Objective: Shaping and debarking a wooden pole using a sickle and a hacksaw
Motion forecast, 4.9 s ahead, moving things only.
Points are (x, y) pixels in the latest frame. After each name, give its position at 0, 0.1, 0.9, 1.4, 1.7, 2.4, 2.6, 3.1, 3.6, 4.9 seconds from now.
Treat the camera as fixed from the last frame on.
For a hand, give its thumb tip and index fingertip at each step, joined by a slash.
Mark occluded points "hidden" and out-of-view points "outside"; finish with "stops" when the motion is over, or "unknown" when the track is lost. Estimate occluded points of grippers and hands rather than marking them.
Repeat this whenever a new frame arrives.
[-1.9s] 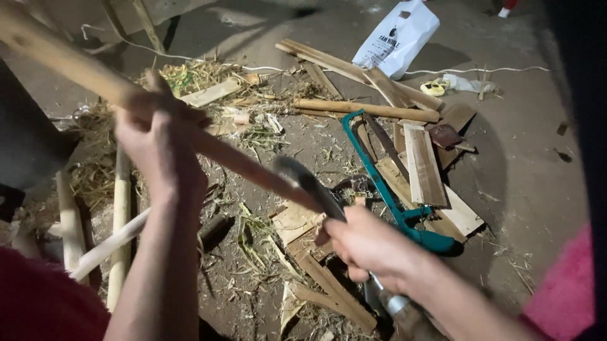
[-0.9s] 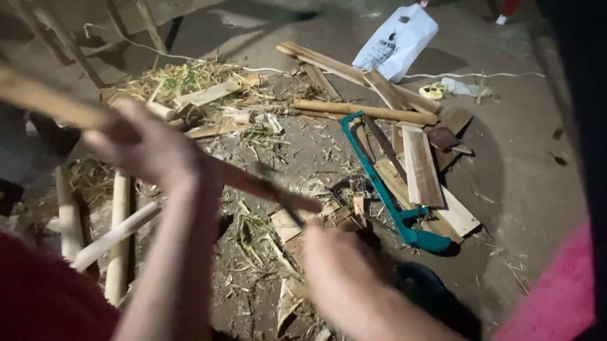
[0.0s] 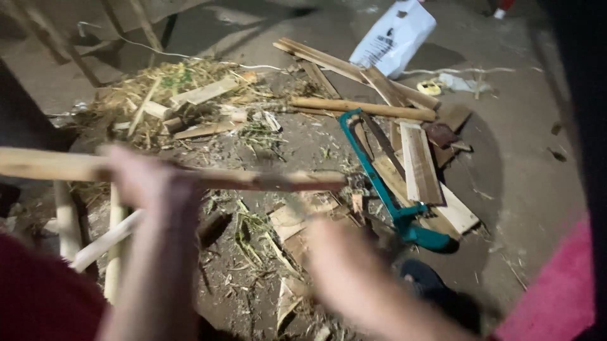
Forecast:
peeled wooden pole: (161, 174) (156, 170) (143, 165) (151, 176) (152, 180) (158, 181) (165, 180) (165, 181) (170, 183) (168, 173)
sickle with wooden handle: (307, 218) (315, 225) (356, 229) (287, 222) (282, 232) (335, 209) (308, 213) (325, 222) (340, 209) (291, 211)
left hand: (230, 87)/(254, 98) (178, 88)/(203, 97) (89, 211)/(81, 218) (77, 165)/(86, 155) (95, 150)/(108, 153) (103, 160)/(111, 160) (114, 157)/(124, 159) (106, 157)/(112, 160) (109, 169)/(123, 171) (129, 210)/(116, 187)
right hand: (318, 245)/(319, 255) (323, 250)/(324, 256) (373, 244)/(374, 255) (318, 237)/(319, 239) (327, 250)/(326, 244) (344, 240)/(350, 229) (320, 250)/(330, 234) (330, 261)/(341, 232) (345, 254)/(354, 217) (335, 227)/(331, 229)

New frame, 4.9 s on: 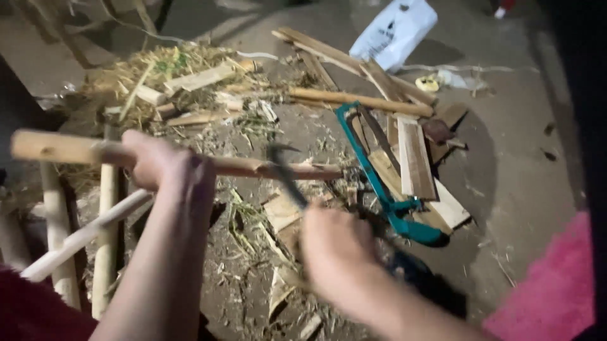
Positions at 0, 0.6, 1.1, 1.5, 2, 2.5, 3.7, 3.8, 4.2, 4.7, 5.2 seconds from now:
peeled wooden pole: (180, 161) (151, 169) (177, 155) (183, 154) (188, 161) (182, 160) (204, 151) (193, 152) (199, 150) (201, 151) (205, 149)
sickle with wooden handle: (303, 206) (371, 246) (369, 239) (348, 243) (355, 240) (348, 248) (348, 241) (335, 241) (345, 242) (346, 247) (349, 244)
left hand: (141, 196)/(128, 173) (108, 184)/(111, 171) (165, 123)/(179, 143) (180, 131)/(193, 140) (185, 139)/(195, 149) (191, 134)/(202, 147) (207, 130)/(222, 152) (205, 136)/(213, 157) (202, 128)/(209, 147) (196, 125)/(209, 150) (205, 122)/(218, 137)
right hand: (348, 224)/(343, 227) (348, 218)/(347, 233) (348, 196)/(350, 207) (325, 197)/(337, 211) (329, 201)/(328, 210) (326, 206)/(331, 215) (333, 218)/(329, 224) (318, 218)/(305, 214) (330, 216)/(323, 224) (338, 225)/(333, 233) (336, 224)/(336, 234)

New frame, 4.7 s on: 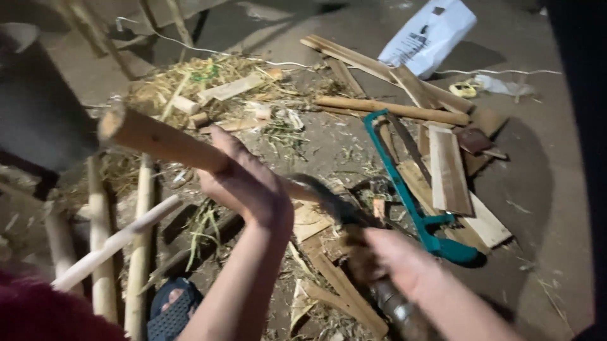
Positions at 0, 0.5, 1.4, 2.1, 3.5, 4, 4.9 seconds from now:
peeled wooden pole: (218, 161) (223, 158) (229, 154) (224, 148) (248, 158) (266, 157) (265, 155)
sickle with wooden handle: (366, 258) (370, 254) (361, 258) (373, 261) (375, 239) (403, 253) (390, 244)
left hand: (214, 135)/(227, 160) (223, 131)/(235, 146) (234, 130)/(248, 148) (213, 90)/(220, 109) (229, 124)/(248, 135) (253, 115)/(271, 132) (253, 110)/(253, 113)
right hand: (358, 235)/(353, 242) (356, 233)/(356, 244) (347, 237)/(351, 247) (358, 237)/(358, 245) (364, 213)/(359, 219) (388, 227)/(389, 234) (372, 222)/(379, 230)

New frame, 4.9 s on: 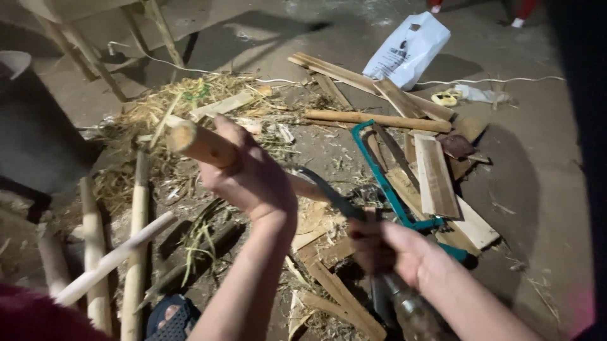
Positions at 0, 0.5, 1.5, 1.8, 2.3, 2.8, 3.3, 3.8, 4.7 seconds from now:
peeled wooden pole: (249, 165) (257, 169) (272, 172) (273, 171) (263, 169) (261, 161) (263, 163) (262, 159) (259, 156)
sickle with wooden handle: (374, 248) (392, 254) (391, 260) (391, 258) (369, 258) (396, 262) (370, 257) (366, 236) (362, 244)
left hand: (236, 123)/(236, 126) (248, 128)/(250, 151) (269, 130)/(268, 151) (271, 131)/(274, 145) (259, 129)/(262, 146) (200, 86)/(212, 108) (212, 98)/(225, 126) (201, 88)/(213, 113) (207, 85)/(217, 107)
right hand: (357, 228)/(362, 235) (370, 226)/(373, 237) (371, 235)/(373, 241) (370, 233)/(377, 244) (354, 229)/(361, 244) (377, 236)/(381, 246) (349, 233)/(352, 243) (342, 233)/(334, 233) (344, 214)/(339, 230)

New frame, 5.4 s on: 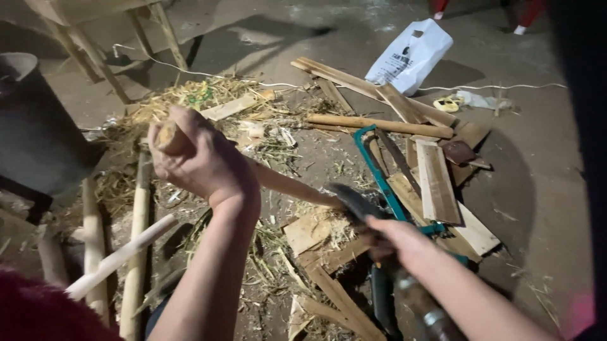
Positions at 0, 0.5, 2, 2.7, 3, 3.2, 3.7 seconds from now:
peeled wooden pole: (249, 170) (234, 180) (282, 186) (285, 191) (298, 190) (299, 194) (304, 193)
sickle with wooden handle: (391, 256) (348, 251) (414, 231) (423, 235) (410, 237) (412, 238) (408, 242)
left hand: (192, 118)/(173, 117) (151, 130)/(160, 139) (157, 170)/(154, 183) (164, 170)/(161, 184) (180, 182)/(178, 191) (183, 184)/(183, 192) (188, 179)/(190, 188)
right hand: (368, 220)/(361, 232) (333, 222)/(331, 229) (373, 177)/(394, 166) (385, 179)/(389, 171) (369, 179)/(378, 167) (372, 183)/(376, 172) (363, 184)/(362, 175)

